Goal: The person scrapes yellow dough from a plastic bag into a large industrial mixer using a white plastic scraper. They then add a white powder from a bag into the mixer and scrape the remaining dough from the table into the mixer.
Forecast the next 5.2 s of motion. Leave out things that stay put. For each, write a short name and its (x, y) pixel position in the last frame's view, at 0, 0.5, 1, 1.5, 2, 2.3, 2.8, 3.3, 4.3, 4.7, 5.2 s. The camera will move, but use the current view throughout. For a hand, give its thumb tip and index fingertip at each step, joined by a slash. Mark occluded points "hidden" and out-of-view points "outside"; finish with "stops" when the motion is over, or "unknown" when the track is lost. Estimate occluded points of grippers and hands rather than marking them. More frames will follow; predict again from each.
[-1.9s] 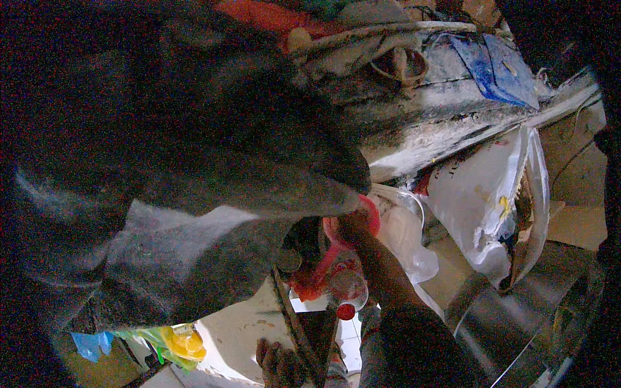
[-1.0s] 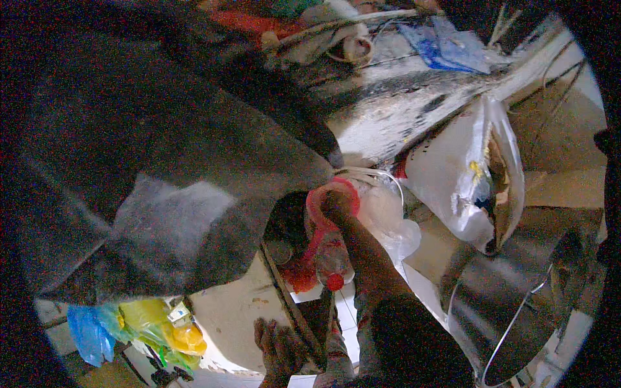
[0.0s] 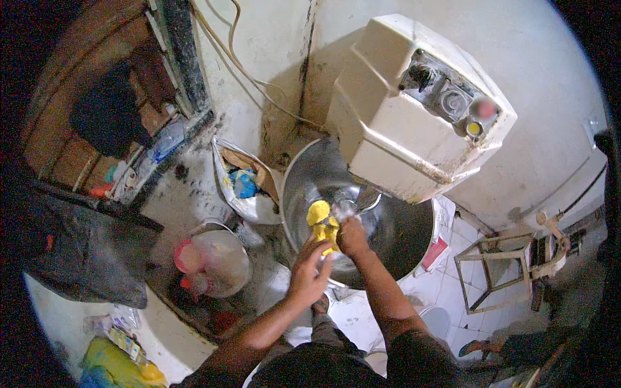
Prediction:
small clear bag of cream-colored granules: hidden hidden hidden hidden (223, 258) (223, 258) (236, 265) (236, 260) (222, 240) (245, 327) outside
large translucent plastic bag: (222, 260) (222, 260) (222, 260) (222, 260) (222, 260) (234, 256) (239, 258) (239, 257) (191, 243) (211, 266) (211, 266)
left hand: (327, 259)/(326, 247) (334, 219)/(347, 224) (353, 217)/(351, 215) (304, 299)/(315, 297) (262, 335)/(269, 332) (257, 331)/(264, 328) (261, 330)/(262, 322) (269, 335)/(261, 323) (257, 314)/(263, 310) (257, 349)/(247, 312) outside/(309, 363)
right hand: (335, 230)/(339, 222) (351, 232)/(341, 230) (374, 223)/(362, 218) (381, 231)/(376, 226) (233, 254)/(228, 250) (244, 287)/(241, 285) (246, 283)/(245, 276) (242, 282)/(244, 272) (233, 240)/(240, 224) (265, 364)/(269, 317) outside/(392, 387)

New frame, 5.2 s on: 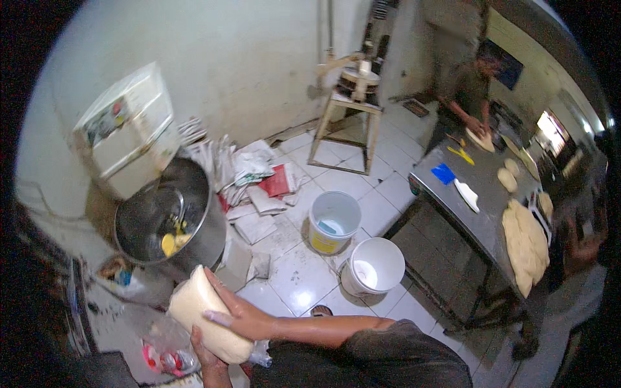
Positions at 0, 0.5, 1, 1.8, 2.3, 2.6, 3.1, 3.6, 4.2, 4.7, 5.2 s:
small clear bag of cream-colored granules: (212, 318) (297, 295) outside outside outside outside (213, 272) (173, 239) (172, 233) (175, 233) (169, 224)
long serrated knife with black handle: hidden hidden hidden hidden hidden (144, 379) (217, 202) (151, 186) (138, 185) (150, 176) (126, 180)
left hand: (191, 327)/(201, 308) (285, 301)/(294, 293) outside/(263, 376) outside outside outside (206, 275)/(209, 271) (170, 235)/(179, 236) (170, 232)/(178, 234) (170, 234)/(180, 232) (161, 223)/(169, 219)
right hand: (206, 296)/(209, 255) (322, 267)/(313, 255) (316, 263)/(315, 260) outside outside (208, 346)/(214, 342) (276, 222)/(280, 217) (213, 200)/(212, 197) (194, 210)/(193, 209) (204, 199)/(211, 194) (163, 217)/(175, 220)

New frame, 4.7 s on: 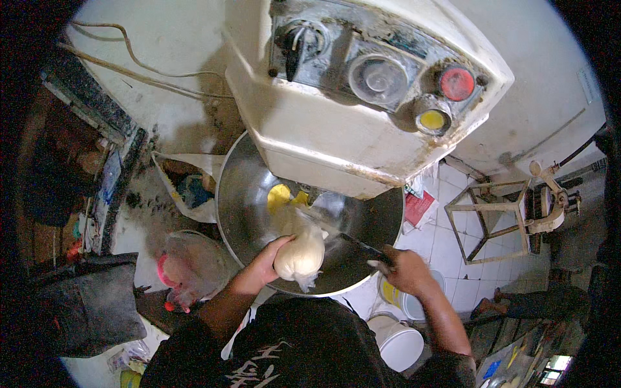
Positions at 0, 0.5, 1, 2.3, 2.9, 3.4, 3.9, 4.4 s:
small clear bag of cream-colored granules: (301, 252) (302, 239) (292, 246) (285, 237) (277, 196) (314, 232) (325, 227) (310, 226)
long serrated knife with black handle: (347, 238) (295, 207) (298, 233) (322, 230) (303, 207) (344, 195) (311, 228) (343, 247)
left hand: (291, 237)/(304, 239) (289, 218)/(305, 221) (285, 223)/(295, 223) (273, 227)/(265, 209) (262, 196)/(267, 191) (289, 225)/(295, 220) (307, 242)/(296, 203) (301, 221)/(321, 212)
right hand: (372, 265)/(380, 251) (301, 228)/(310, 225) (306, 237)/(310, 227) (316, 228)/(321, 194) (349, 211)/(341, 191) (347, 221)/(343, 205) (353, 220)/(353, 207) (354, 247)/(356, 213)

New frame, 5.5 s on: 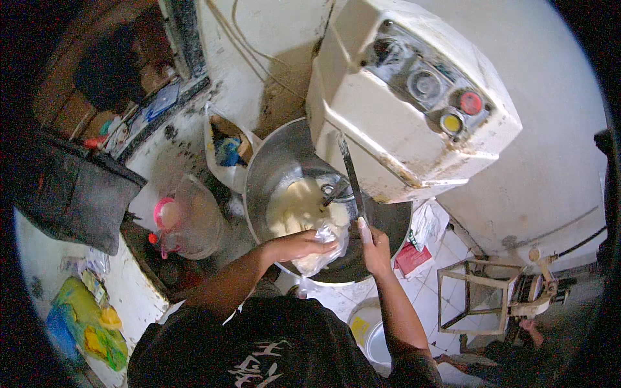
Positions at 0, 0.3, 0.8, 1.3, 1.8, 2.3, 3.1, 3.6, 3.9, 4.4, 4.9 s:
small clear bag of cream-colored granules: (318, 248) (318, 243) (323, 217) (327, 216) (307, 200) (289, 174) (183, 193) (190, 212) hidden hidden hidden
long serrated knife with black handle: (353, 180) (343, 184) (331, 162) (337, 168) (345, 196) (374, 227) (361, 215) (353, 234) (333, 235) (381, 251) (303, 249)
large translucent plastic bag: (195, 214) (195, 214) (195, 214) (195, 214) (195, 214) (195, 214) (195, 214) (195, 214) (190, 215) (185, 208) (180, 205)
left hand: (334, 242)/(335, 247) (323, 253)/(321, 242) (303, 232)/(318, 223) (313, 224)/(313, 221) (300, 194)/(299, 194) (281, 166)/(276, 166) (171, 190)/(172, 192) (192, 228)/(183, 213) (187, 224)/(182, 211) (175, 224)/(176, 216) (183, 216)/(184, 210)
right hand: (358, 224)/(354, 225) (343, 225)/(344, 219) (337, 205)/(340, 197) (351, 215)/(355, 199) (373, 238)/(380, 221) (392, 261)/(397, 247) (372, 254)/(376, 246) (364, 273)/(369, 264) (353, 264)/(357, 262) (384, 264)/(390, 264) (305, 265)/(311, 252)

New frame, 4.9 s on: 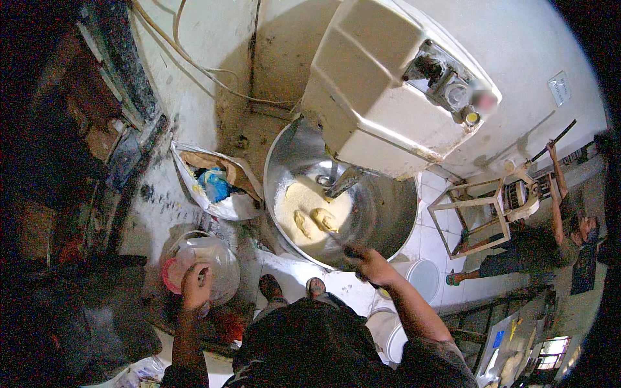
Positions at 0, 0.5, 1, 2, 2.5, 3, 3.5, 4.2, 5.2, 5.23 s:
long serrated knife with black handle: (342, 245) (387, 235) (423, 255) outside outside hidden hidden hidden hidden hidden
large translucent plastic bag: (206, 265) (222, 270) (228, 285) (228, 285) (228, 285) hidden hidden hidden hidden hidden
left hand: (210, 273)/(208, 266) (239, 285)/(236, 278) (302, 327)/(297, 323) outside outside outside outside outside outside outside
right hand: (351, 258)/(348, 244) (410, 270)/(406, 250) (436, 259)/(426, 257) outside outside outside outside outside outside outside

